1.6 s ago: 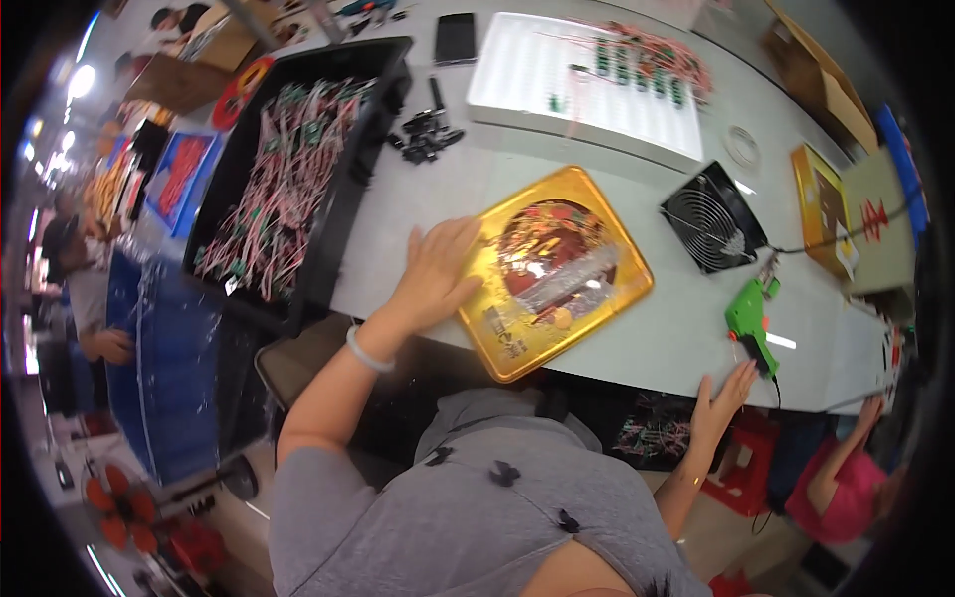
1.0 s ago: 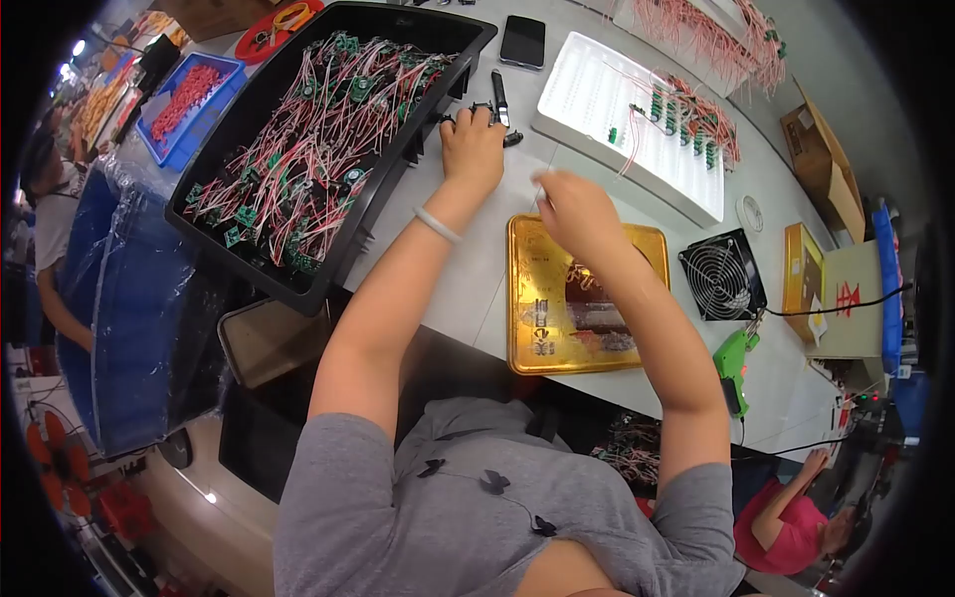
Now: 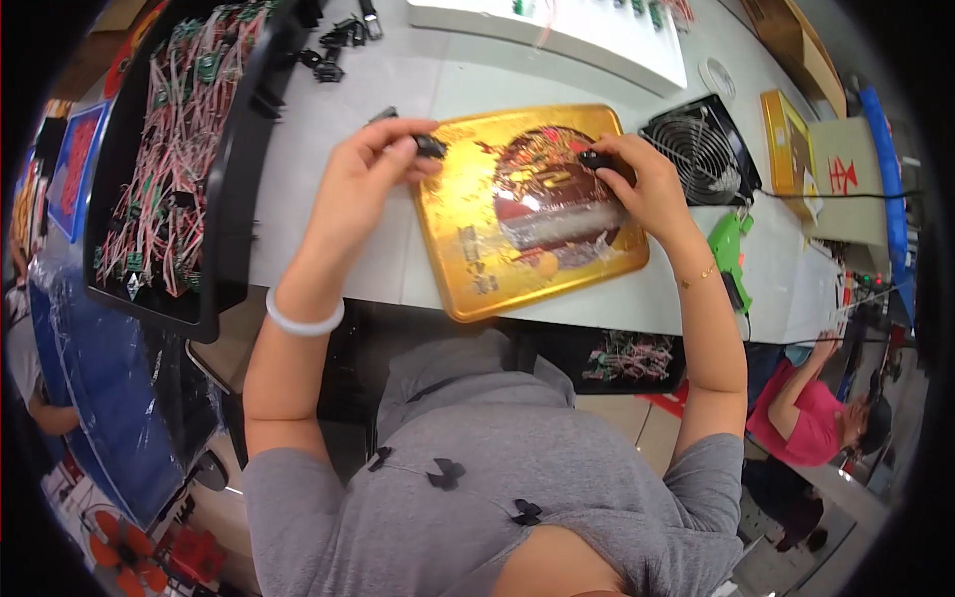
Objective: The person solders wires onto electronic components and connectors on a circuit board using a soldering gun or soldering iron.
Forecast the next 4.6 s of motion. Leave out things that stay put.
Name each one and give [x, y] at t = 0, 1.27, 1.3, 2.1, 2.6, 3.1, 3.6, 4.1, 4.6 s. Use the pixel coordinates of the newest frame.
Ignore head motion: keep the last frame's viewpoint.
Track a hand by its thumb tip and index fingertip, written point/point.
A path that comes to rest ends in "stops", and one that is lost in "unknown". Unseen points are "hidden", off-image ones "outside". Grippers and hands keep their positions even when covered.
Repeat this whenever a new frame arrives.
small black plastic component: [428, 146] [464, 256] [463, 255] stops
small black plastic component: [594, 158] [496, 254] [495, 253] [509, 251] stops
small black plastic component: [384, 116] [386, 115] [386, 115] [445, 98] [548, 206] [535, 252] [542, 247] stops
small black plastic component: hidden hidden hidden hidden hidden hidden hidden [435, 64] [536, 165]
left hand: [409, 142]/[425, 127] [452, 273]/[455, 251] [453, 273]/[456, 251] [475, 285]/[471, 243] [502, 268]/[503, 256] [501, 266]/[502, 251] [506, 272]/[506, 256] [502, 268]/[506, 249] [508, 277]/[511, 251]
right hand: [604, 174]/[601, 149] [515, 264]/[510, 253] [515, 263]/[510, 253] [465, 127]/[458, 101] [562, 219]/[557, 196] [554, 262]/[549, 244] [470, 140]/[452, 110] [434, 74]/[431, 67] [556, 178]/[548, 158]

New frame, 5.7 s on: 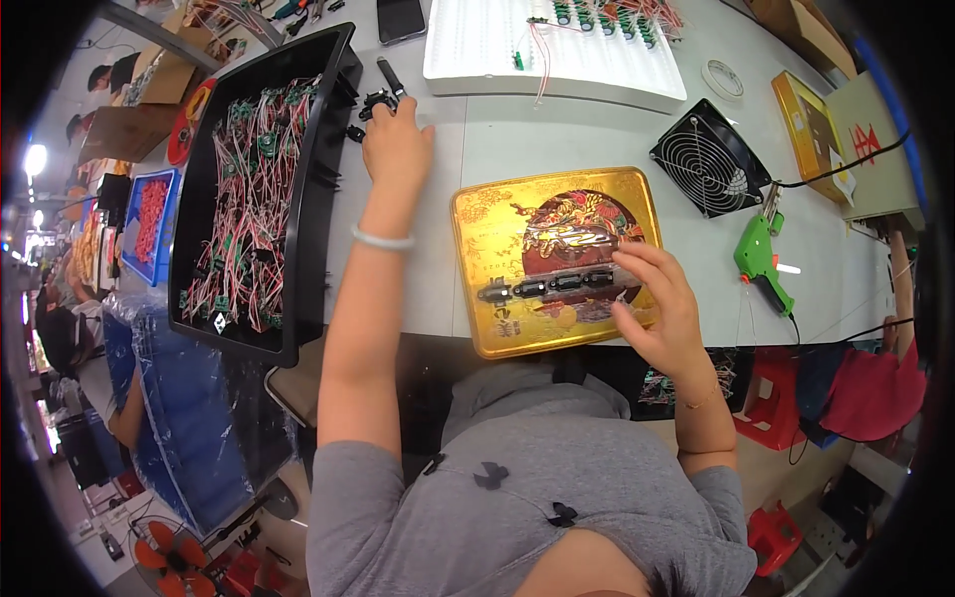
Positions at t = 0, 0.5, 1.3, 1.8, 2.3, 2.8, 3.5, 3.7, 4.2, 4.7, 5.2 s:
small black plastic component: hidden [594, 302] [631, 273] [630, 263] stops
small black plastic component: hidden hidden hidden hidden hidden hidden hidden hidden [393, 165] [540, 355] [532, 305]
left hand: [422, 132]/[413, 113] [584, 312]/[586, 288] [512, 326]/[491, 262] [496, 317]/[464, 242] [404, 132]/[393, 111] [407, 167]/[415, 150] [498, 319]/[503, 295] [497, 325]/[500, 302] [391, 173]/[395, 150] [542, 372]/[544, 313] [498, 322]/[498, 307]
right hand: [623, 303]/[621, 261] [589, 348]/[611, 317] [642, 286]/[643, 270] [644, 274]/[642, 253] [651, 318]/[654, 294] [635, 328]/[634, 305] [660, 303]/[657, 290] [658, 302]/[655, 290] [659, 301]/[655, 291] [559, 379]/[554, 360] [547, 316]/[548, 304]

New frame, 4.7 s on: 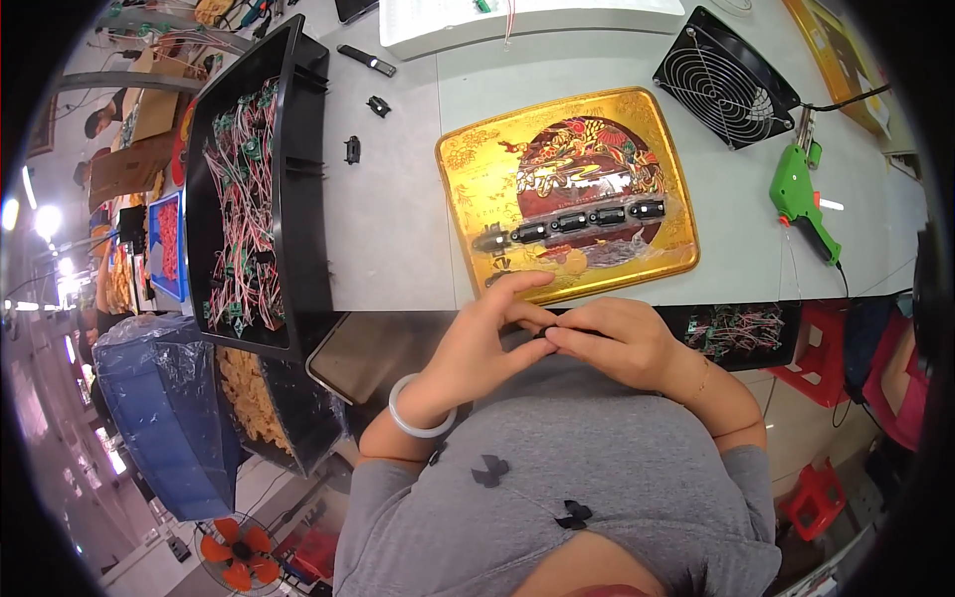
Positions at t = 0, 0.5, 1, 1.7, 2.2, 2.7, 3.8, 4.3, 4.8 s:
small black plastic component: [545, 331] [536, 272] [542, 276] hidden hidden [542, 271] hidden [551, 272] [551, 272]
small black plastic component: [352, 149] [352, 149] [427, 189] [580, 286] [581, 290] [579, 264] [590, 263] stops
small black plastic component: [379, 106] [379, 106] [379, 106] [379, 106] [379, 106] [379, 106] [619, 261] [616, 256] [616, 250]
left hand: [551, 348]/[547, 281] [505, 293]/[500, 277] [372, 153]/[354, 142] [574, 299]/[564, 269] [558, 306]/[549, 280] [528, 279]/[522, 259] [598, 308]/[583, 263] [489, 269]/[479, 246] [480, 265]/[461, 230]
right hand: [572, 353]/[561, 336] [555, 282]/[555, 269] [564, 304]/[565, 267] [577, 324]/[586, 308] [599, 299]/[597, 277] [593, 275]/[593, 258] [632, 289]/[636, 273] [633, 268]/[632, 260] [638, 258]/[633, 249]

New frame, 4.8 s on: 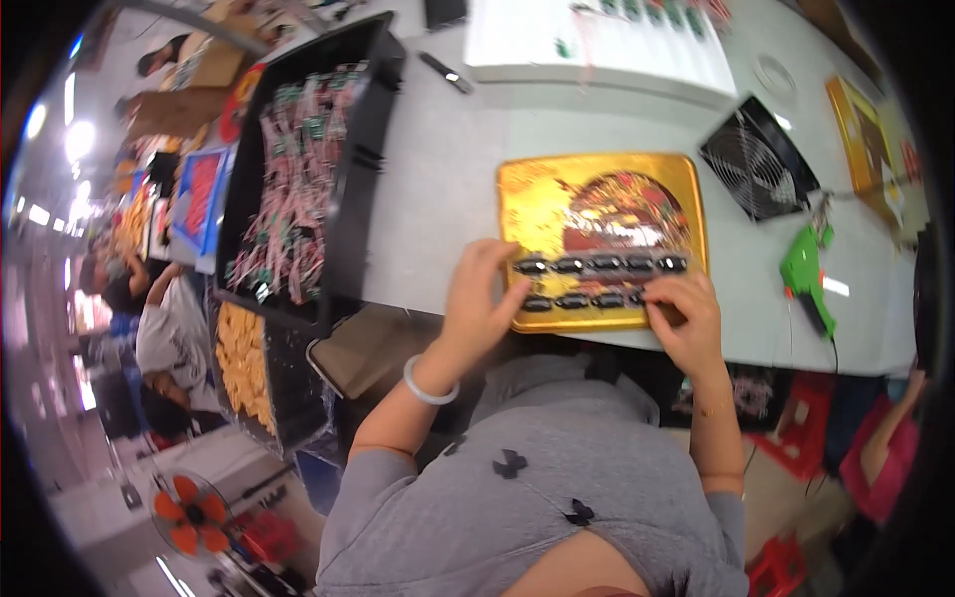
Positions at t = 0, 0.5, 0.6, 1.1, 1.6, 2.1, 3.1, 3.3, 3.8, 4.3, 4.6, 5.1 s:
gold tin lid: [601, 240] [601, 240] [601, 240] [601, 240] [601, 240] [601, 240] [601, 240] [601, 240] [601, 240] [601, 240] [601, 240] [611, 216]
green soldering gun: [803, 264] [803, 264] [803, 264] [803, 264] [803, 264] [803, 264] [803, 264] [803, 264] [807, 271] [811, 418] [743, 344] [770, 293]
small green circuit board with wires: [563, 48] [563, 48] [563, 48] [551, 59] outside [558, 351] [530, 377] [522, 353] [476, 335] [439, 319] [459, 295] [463, 271]
left hand: [517, 287]/[509, 252] [345, 183]/[342, 161] [428, 164]/[429, 143] [575, 22]/[570, 10] outside [585, 373]/[577, 349] [538, 360]/[516, 344] [500, 331]/[480, 323] [456, 288]/[447, 286] [468, 300]/[462, 297] [480, 305]/[474, 305] [505, 308]/[496, 309]
right hand: [656, 307]/[653, 299] [724, 328]/[734, 308] [723, 327]/[734, 306] [711, 323]/[715, 316] [713, 325]/[717, 315] [648, 369]/[661, 347] [731, 349]/[754, 347] [805, 364]/[830, 392] [804, 319]/[826, 269] [765, 412]/[789, 378] [703, 395]/[726, 321] [728, 353]/[733, 264]

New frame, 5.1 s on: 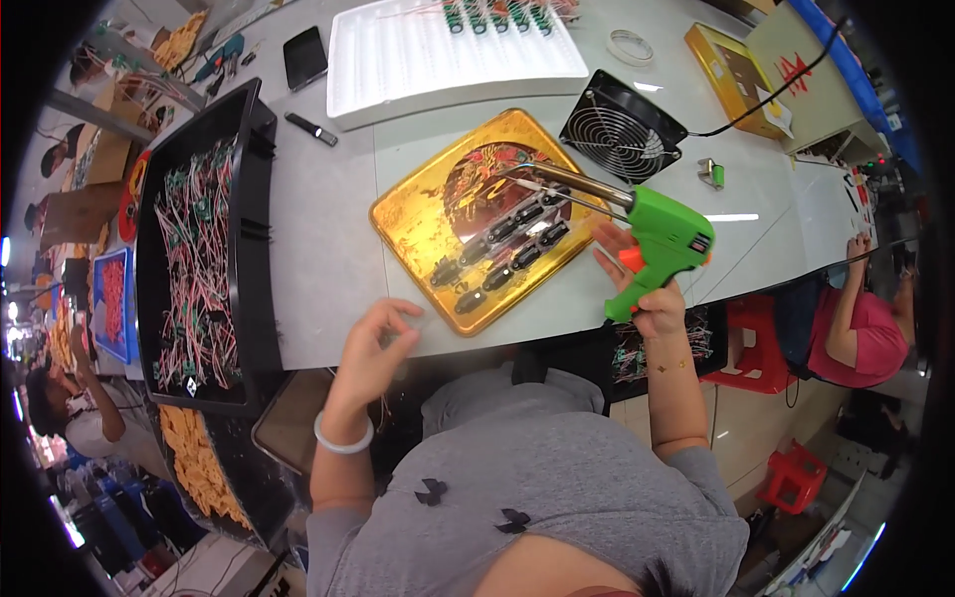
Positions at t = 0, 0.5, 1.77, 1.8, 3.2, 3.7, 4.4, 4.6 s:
green soldering gun: [664, 236] [637, 265] [629, 259] [629, 257] [670, 352] [657, 355] [663, 350] [665, 351]
small green circuit board with wires: [364, 313] [361, 289] hidden hidden [405, 310] hidden hidden hidden
left hand: [413, 336]/[404, 339] [400, 210]/[393, 218] [394, 236]/[389, 244] [396, 235]/[391, 243] [490, 305]/[481, 310] [449, 295]/[440, 303] [509, 318]/[500, 322] [510, 304]/[502, 307]
right hand: [642, 306]/[620, 224] [609, 334]/[607, 255] [616, 335]/[598, 251] [616, 334]/[598, 250] [645, 398]/[632, 351] [637, 399]/[617, 357] [640, 394]/[621, 358] [644, 397]/[625, 362]

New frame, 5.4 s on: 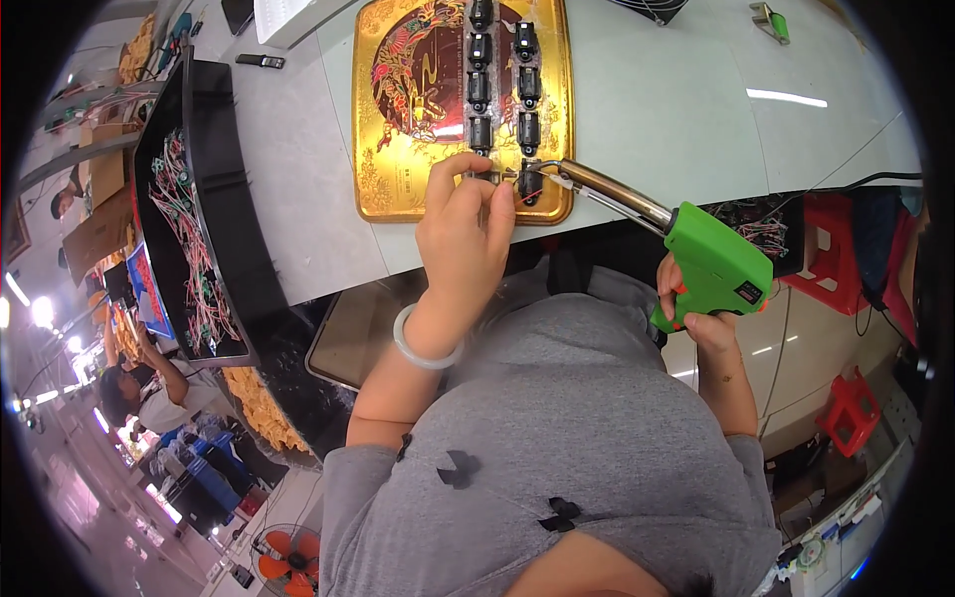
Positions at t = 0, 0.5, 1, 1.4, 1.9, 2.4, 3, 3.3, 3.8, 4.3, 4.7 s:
green soldering gun: [716, 260] [714, 255] [713, 253] [710, 256] [725, 259] [735, 252] [741, 250] [742, 248] [731, 237] [722, 229] [722, 233]
left hand: [505, 189]/[495, 202] [505, 191]/[497, 202] [507, 193]/[497, 203] [510, 191]/[497, 202] [510, 193]/[498, 201] [512, 191]/[496, 199] [512, 213]/[509, 202] [513, 216]/[505, 206] [511, 222]/[501, 219] stops
right hand: [692, 318]/[673, 279] [692, 315]/[673, 280] [688, 313]/[671, 284] [684, 313]/[669, 286] [697, 320]/[667, 265] [706, 318]/[677, 261] [718, 316]/[684, 257] [721, 315]/[685, 258] [722, 297]/[690, 260] [718, 289]/[687, 263] [713, 292]/[688, 268]

